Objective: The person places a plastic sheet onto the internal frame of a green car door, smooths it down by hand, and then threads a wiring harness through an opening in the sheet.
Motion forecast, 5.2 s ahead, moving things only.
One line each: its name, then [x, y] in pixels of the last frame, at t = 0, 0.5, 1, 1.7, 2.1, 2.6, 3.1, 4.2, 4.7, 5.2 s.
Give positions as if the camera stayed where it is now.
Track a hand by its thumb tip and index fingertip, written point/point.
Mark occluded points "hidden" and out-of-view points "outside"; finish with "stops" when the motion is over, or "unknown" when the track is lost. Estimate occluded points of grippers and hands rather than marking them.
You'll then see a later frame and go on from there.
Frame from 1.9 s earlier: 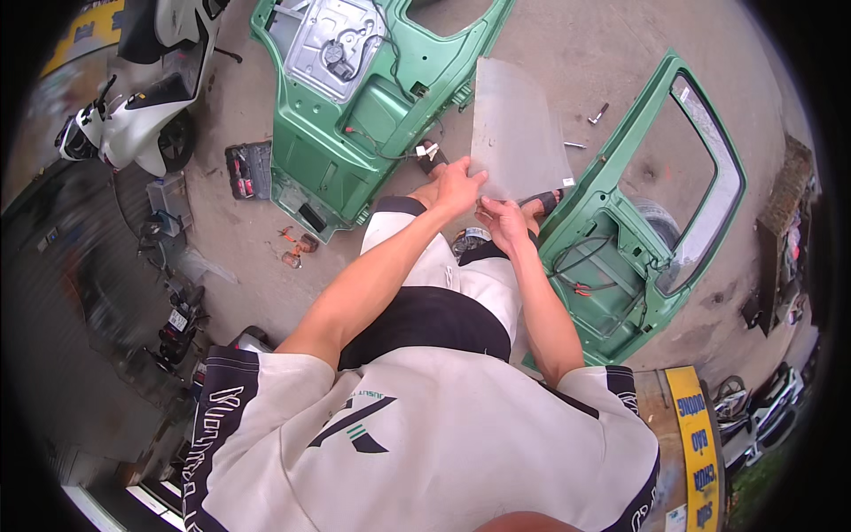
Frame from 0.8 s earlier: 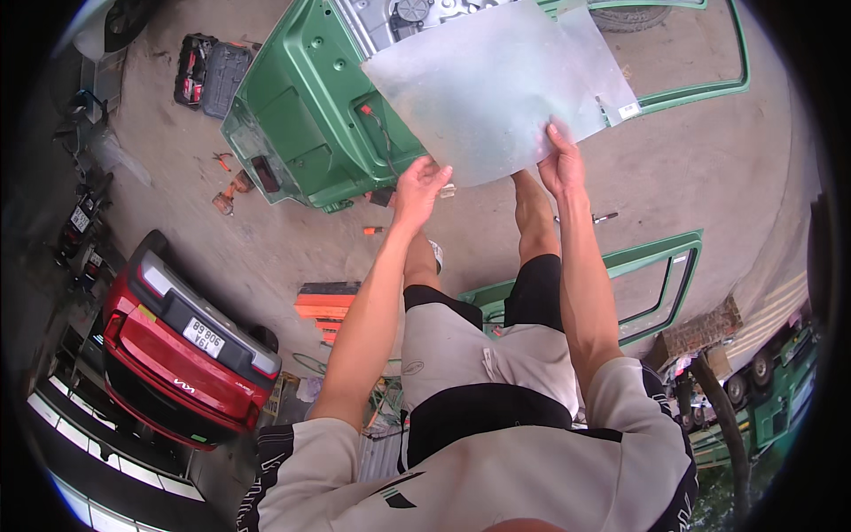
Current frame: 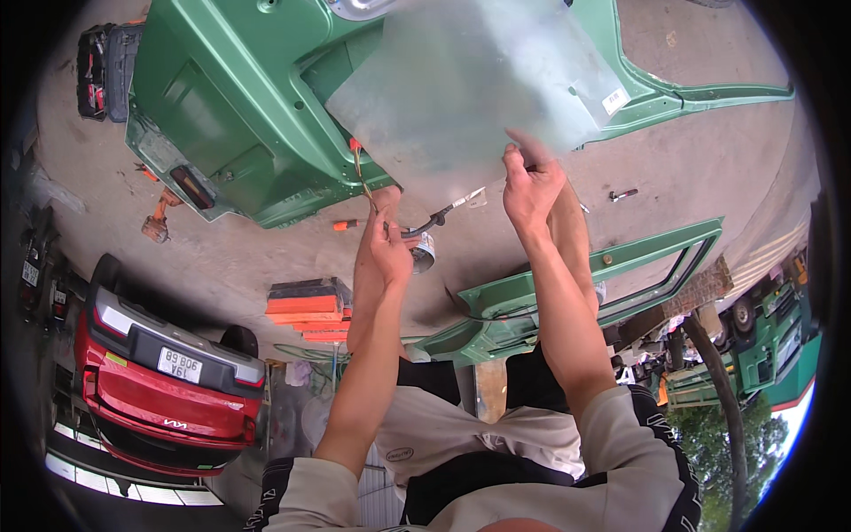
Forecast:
translucent plastic sheet with barcode label: [476, 93] [494, 100] [468, 89] [464, 88] [466, 83] [472, 100] [466, 103] [467, 86] [454, 91] [445, 84]
left hand: [400, 225]/[393, 210] [413, 259]/[394, 249] [381, 186]/[379, 192] [417, 110]/[375, 87] [443, 169]/[400, 146] [429, 135]/[396, 113] [424, 151]/[393, 119] [428, 61]/[426, 25] [486, 23]/outside [418, 28]/[397, 1]
right hand: [512, 146]/[512, 128] [516, 150]/[514, 134] [480, 157]/[476, 138] [461, 151]/[448, 149] [463, 141]/[449, 137] [443, 147]/[435, 130] [440, 149]/[428, 130] [497, 142]/[506, 132] [486, 155]/[482, 131] [488, 153]/[481, 118]

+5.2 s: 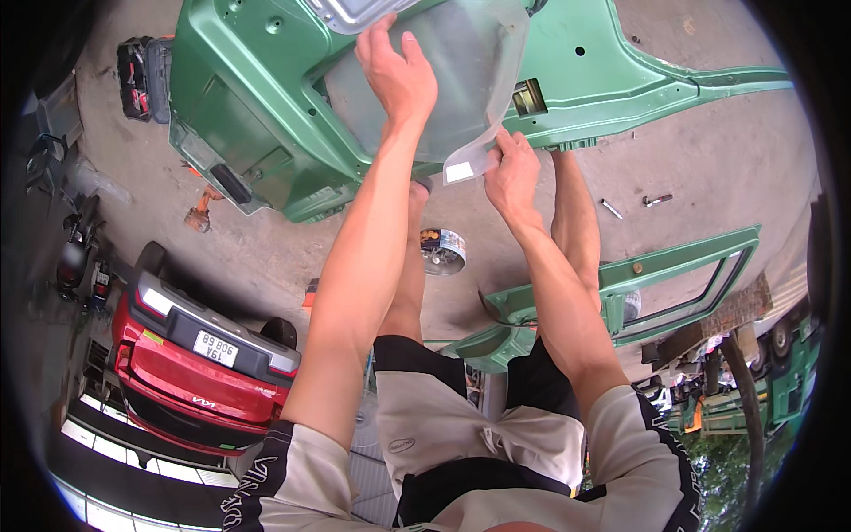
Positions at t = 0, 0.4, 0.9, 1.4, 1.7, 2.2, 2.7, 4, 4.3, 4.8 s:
translucent plastic sheet with barcode label: [445, 86] [421, 89] [421, 89] [419, 87] [417, 88] [425, 84] [441, 80] [442, 87] [441, 89] [449, 94]
left hand: [412, 36]/[389, 13] [387, 88]/[340, 91] [378, 77]/[332, 80] [380, 82]/[338, 78] [366, 89]/[339, 85] [372, 123]/[352, 100] [427, 144]/[387, 97] [416, 146]/[436, 152] [412, 147]/[423, 152] [401, 144]/[392, 134]
right hand: [498, 153]/[488, 118] [503, 149]/[492, 111] [507, 146]/[490, 111] [508, 139]/[492, 108] [506, 130]/[489, 105] [483, 111]/[476, 90] [500, 111]/[493, 96] [484, 17]/[472, 14] [452, 50]/[478, 29] [448, 46]/[450, 43]

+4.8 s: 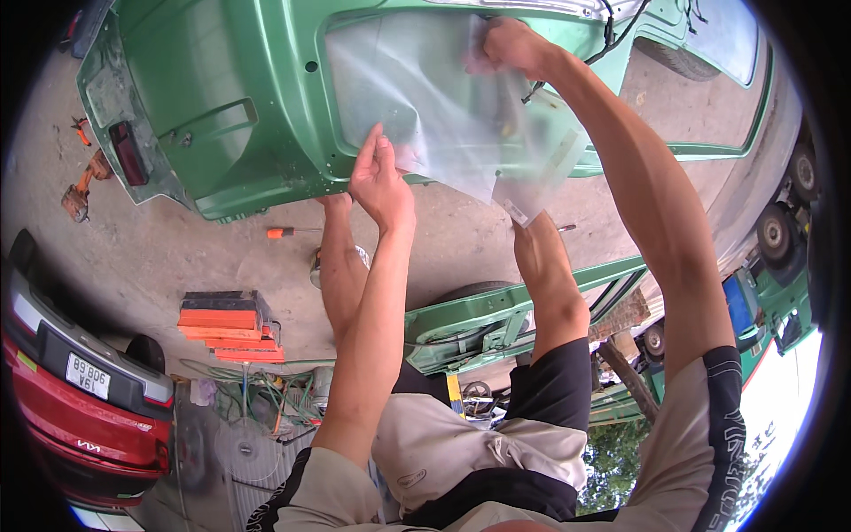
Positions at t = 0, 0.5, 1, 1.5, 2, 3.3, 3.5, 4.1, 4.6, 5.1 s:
translucent plastic sheet with barcode label: [459, 104] [444, 111] [432, 111] [452, 111] [462, 122] [441, 118] [445, 117] [460, 135] [476, 104] [459, 106]
left hand: [389, 142]/[375, 127] [418, 145]/[385, 129] [435, 166]/[396, 138] [408, 160]/[402, 153] [406, 158]/[392, 146] [408, 153]/[372, 140] [421, 157]/[378, 142] [463, 195]/[416, 163] [470, 179]/[420, 144] [427, 150]/[413, 125]
right hand: [480, 58]/[469, 55] [449, 70]/[455, 69] [434, 68]/[420, 65] [426, 57]/[433, 52] [399, 43]/[414, 36] [388, 30]/[399, 39] [390, 42]/[391, 47] [388, 52]/[385, 50] [352, 55]/[351, 57] [366, 43]/[366, 37]

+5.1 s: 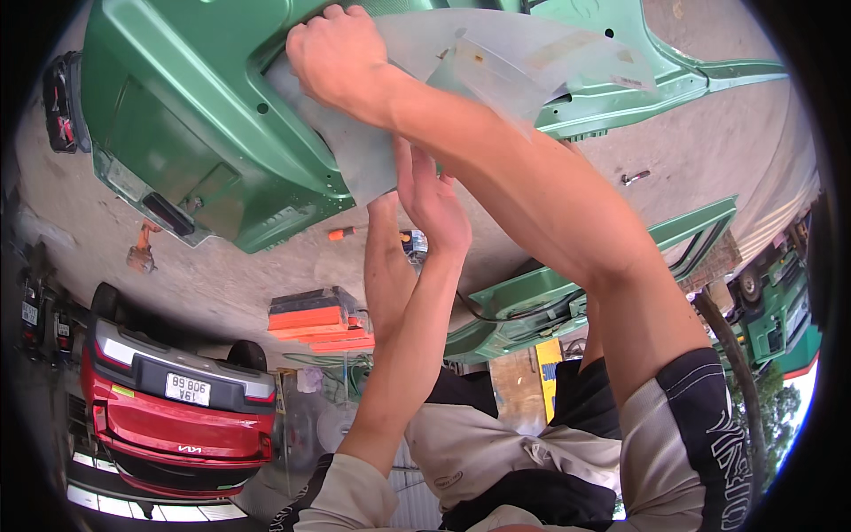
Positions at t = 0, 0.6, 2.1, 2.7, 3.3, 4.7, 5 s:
translucent plastic sheet with barcode label: [445, 80] [434, 36] [482, 61] [451, 42] [465, 29] [434, 21] [445, 32]
left hand: [417, 145]/[405, 116] [381, 143]/[389, 113] [397, 153]/[357, 129] [408, 132]/[402, 107] [412, 125]/[380, 104] [345, 64]/[297, 66] [340, 58]/[293, 57]
right hand: [314, 55]/[313, 49] [402, 99]/[380, 79] [388, 116]/[365, 107] [445, 220]/[475, 203] [530, 12]/[473, 25] [444, 71]/[397, 61] [552, 112]/[492, 72]

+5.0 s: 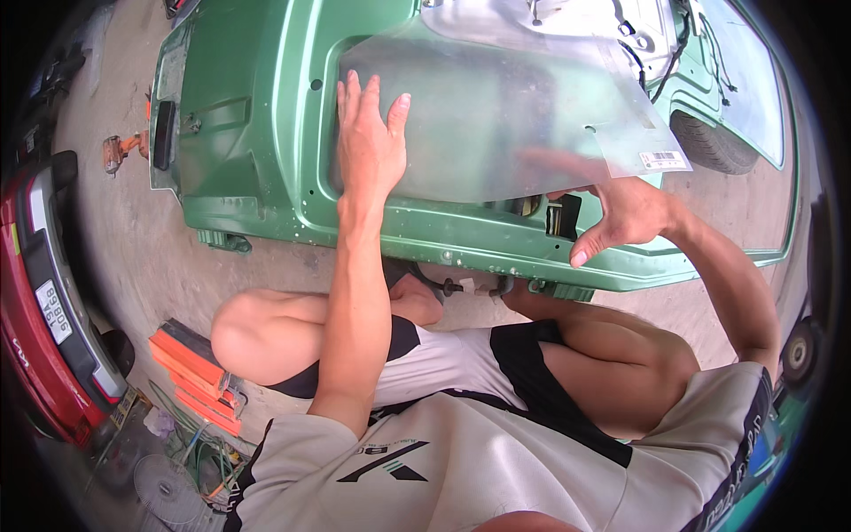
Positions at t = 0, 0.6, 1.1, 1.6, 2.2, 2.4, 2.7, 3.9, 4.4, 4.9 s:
translucent plastic sheet with barcode label: [505, 117] [475, 120] [489, 110] [480, 131] [477, 122] [478, 123] [478, 124] [474, 124] [474, 120] [487, 125]
left hand: [406, 97]/[371, 75] [466, 197]/[486, 113] [450, 171]/[472, 128] [458, 168]/[485, 153] [511, 181]/[517, 170] [516, 171]/[523, 165] [518, 181]/[520, 161] [529, 191]/[522, 156] [518, 186]/[528, 156] [546, 182]/[543, 155]
right hand: [568, 222]/[527, 167] [478, 192]/[486, 193] [623, 113]/[615, 150] [576, 166]/[579, 145] [565, 166]/[565, 135] [567, 178]/[568, 142] [566, 185]/[566, 168] [580, 192]/[587, 175] [582, 216]/[593, 212] [591, 228]/[601, 222]

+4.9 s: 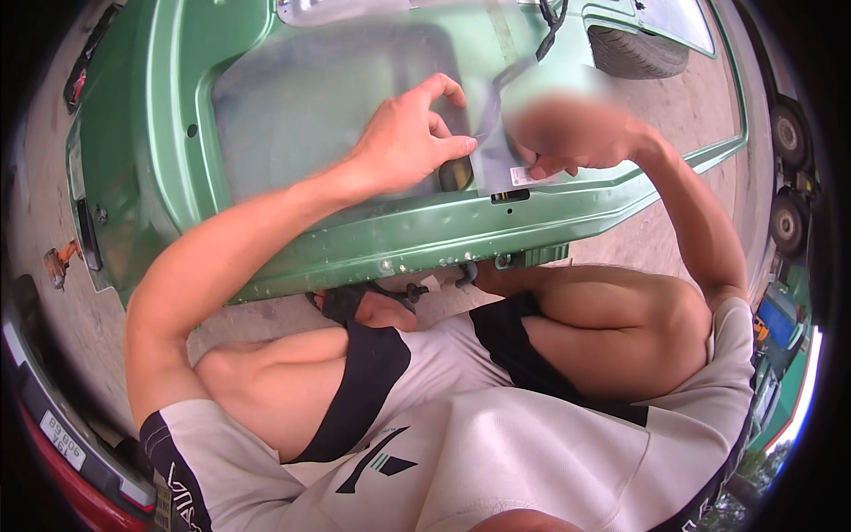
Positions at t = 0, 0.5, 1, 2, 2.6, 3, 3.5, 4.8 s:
translucent plastic sheet with barcode label: [379, 106] [394, 86] [384, 108] [378, 120] [381, 117] [379, 118] [384, 121] [397, 112]
left hand: [468, 143]/[454, 115] [467, 151]/[492, 109] [373, 20]/outside [350, 70]/[379, 33] [298, 39]/[288, 65] [337, 56]/[362, 31] [385, 67]/[400, 37] [392, 122]/[402, 61]
right hand: [538, 176]/[546, 164] [518, 18]/[528, 13] [470, 42]/[484, 45] [485, 54]/[500, 60] [492, 37]/[513, 49] [494, 46]/[515, 54] [492, 49]/[510, 57] [488, 28]/[503, 11]

